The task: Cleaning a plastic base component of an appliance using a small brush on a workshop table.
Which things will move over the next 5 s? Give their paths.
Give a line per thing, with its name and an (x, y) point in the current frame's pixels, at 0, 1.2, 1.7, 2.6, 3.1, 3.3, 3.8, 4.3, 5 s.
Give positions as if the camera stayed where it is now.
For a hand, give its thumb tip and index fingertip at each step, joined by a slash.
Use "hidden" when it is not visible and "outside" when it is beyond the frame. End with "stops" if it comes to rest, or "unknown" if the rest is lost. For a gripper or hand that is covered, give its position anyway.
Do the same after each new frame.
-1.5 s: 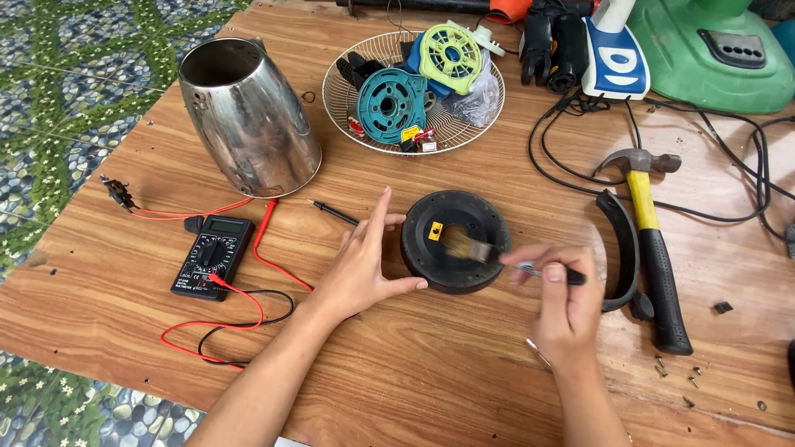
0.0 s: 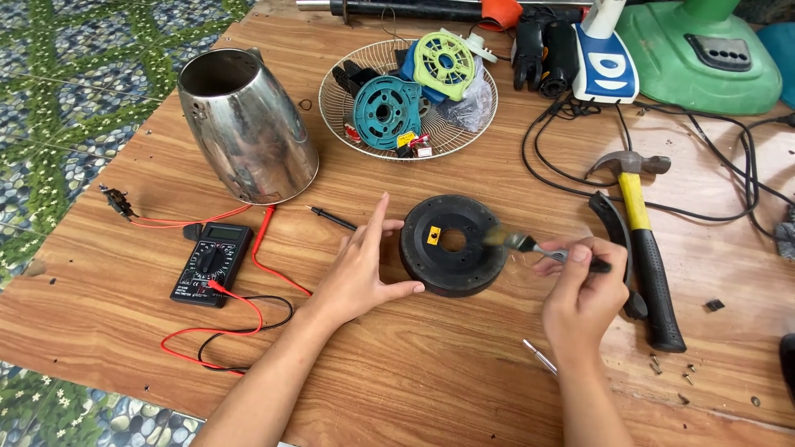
small paintbrush with grey and black handle: (544, 251) (506, 256) (508, 241) (517, 255) (478, 248) (523, 248) (473, 255) (527, 249) (505, 264)
right hand: (588, 248)/(572, 253) (550, 248)/(526, 252) (535, 243)/(516, 247) (554, 243)/(539, 256) (521, 248)/(505, 248) (555, 246)/(537, 250) (525, 246)/(505, 254) (565, 243)/(545, 248) (572, 252)/(542, 261)

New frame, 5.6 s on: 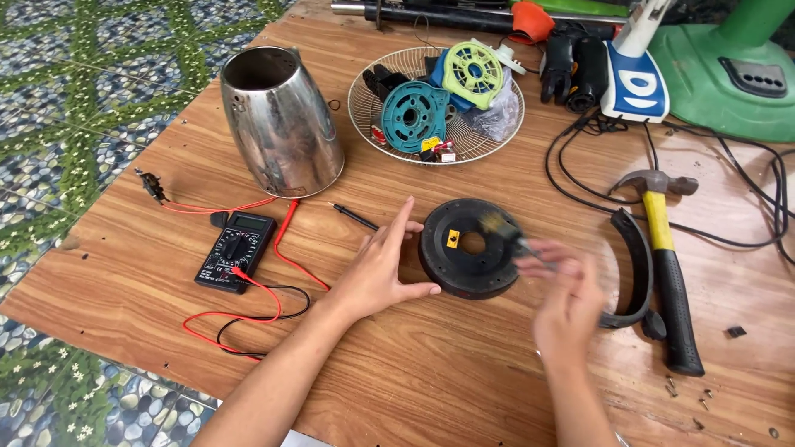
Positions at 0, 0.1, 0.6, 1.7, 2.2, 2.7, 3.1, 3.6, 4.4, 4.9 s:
small paintbrush with grey and black handle: (524, 246) (497, 253) (510, 250) (489, 245) (478, 252) (482, 240) (473, 250) (476, 254) (518, 268) (533, 278)
right hand: (579, 260)/(543, 261) (564, 258)/(527, 265) (510, 265)/(512, 250) (511, 260)/(499, 243) (504, 262)/(494, 247) (499, 258)/(488, 241) (493, 266)/(479, 253) (498, 268)/(483, 256) (567, 250)/(545, 263) (594, 245)/(559, 267)

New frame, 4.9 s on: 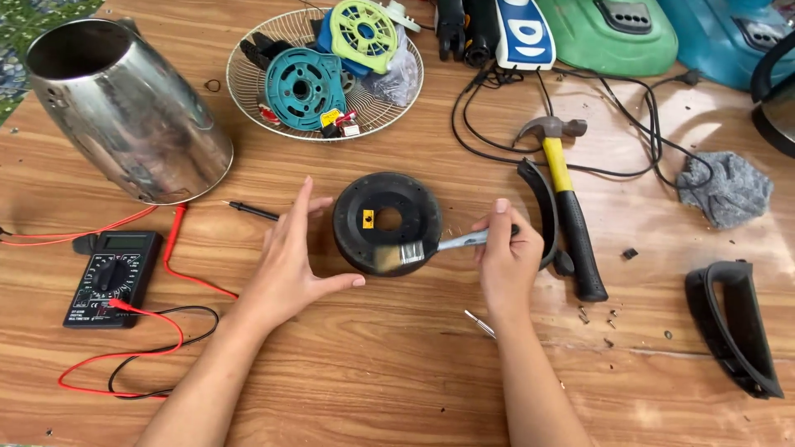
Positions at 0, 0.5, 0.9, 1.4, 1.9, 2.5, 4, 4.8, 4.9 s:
small paintbrush with grey and black handle: (447, 245) (445, 232) (413, 237) (402, 244) (408, 245) (439, 256) (478, 214) (472, 212) (468, 211)
left hand: (363, 285)/(308, 179) (360, 286)/(314, 181) (359, 301)/(318, 186) (326, 278)/(314, 186) (327, 277)/(315, 188) (324, 276)/(315, 189) (310, 273)/(308, 189) (323, 268)/(312, 189) (324, 268)/(313, 190)
right hand: (497, 201)/(470, 229) (484, 206)/(470, 211) (449, 219)/(438, 227) (443, 223)/(429, 231) (445, 220)/(429, 233) (474, 221)/(455, 249) (518, 199)/(502, 211) (504, 205)/(487, 207) (500, 206)/(484, 210)

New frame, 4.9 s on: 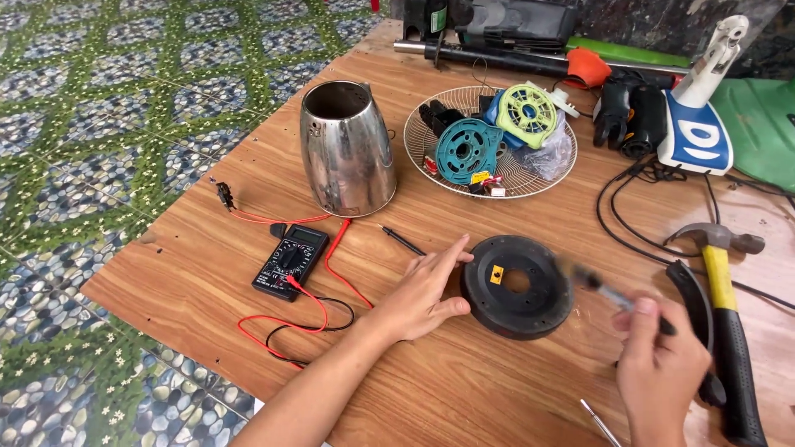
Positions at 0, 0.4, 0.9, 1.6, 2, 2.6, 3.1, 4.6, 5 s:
small paintbrush with grey and black handle: (614, 296) (613, 307) (601, 285) (574, 279) (531, 293) (570, 285) (530, 299) (544, 307) (537, 293)
right hand: (655, 301)/(633, 300) (658, 301)/(637, 300) (634, 298)/(622, 295) (594, 302)/(580, 286) (562, 308)/(550, 291) (578, 306)/(565, 292) (568, 310)/(548, 299) (600, 302)/(574, 306) (582, 298)/(561, 294)

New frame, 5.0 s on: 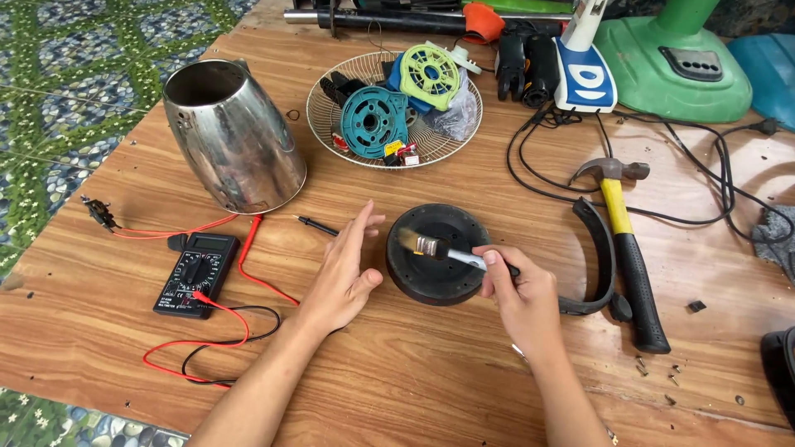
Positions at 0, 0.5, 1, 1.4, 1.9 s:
small paintbrush with grey and black handle: (457, 255) (470, 256) (503, 257) (510, 248) (495, 239)
right hand: (498, 252)/(479, 252) (504, 256)/(499, 246) (543, 247)/(526, 255) (541, 243)/(528, 248) (516, 247)/(511, 241)

